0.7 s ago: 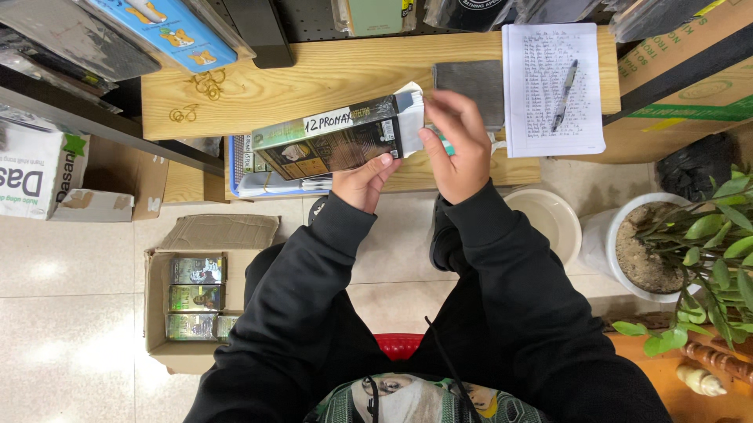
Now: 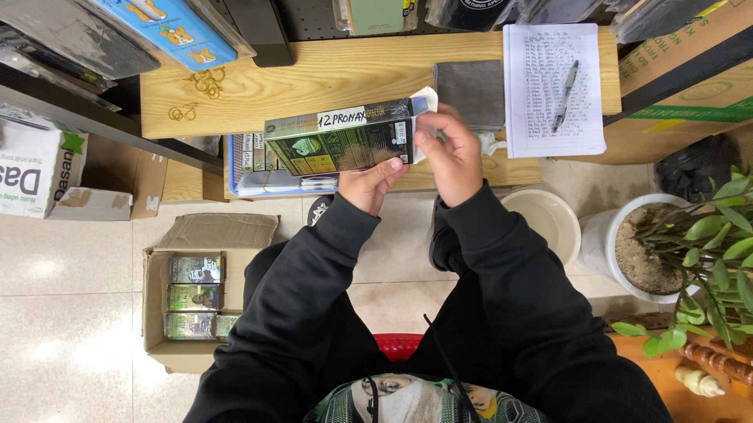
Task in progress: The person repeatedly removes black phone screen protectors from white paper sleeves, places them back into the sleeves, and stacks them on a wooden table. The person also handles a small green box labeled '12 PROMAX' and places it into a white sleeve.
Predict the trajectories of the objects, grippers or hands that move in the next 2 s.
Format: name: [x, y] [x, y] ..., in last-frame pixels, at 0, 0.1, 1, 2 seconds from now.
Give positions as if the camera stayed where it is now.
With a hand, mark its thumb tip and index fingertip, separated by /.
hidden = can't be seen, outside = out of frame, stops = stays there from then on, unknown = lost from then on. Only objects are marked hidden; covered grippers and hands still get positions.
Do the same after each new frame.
green and black box labeled 12 PROMAX: [341, 137] [342, 138] [347, 121] [348, 127]
right hand: [421, 136]/[418, 126] [415, 138]/[412, 131] [409, 157]/[413, 106] [420, 133]/[422, 128]

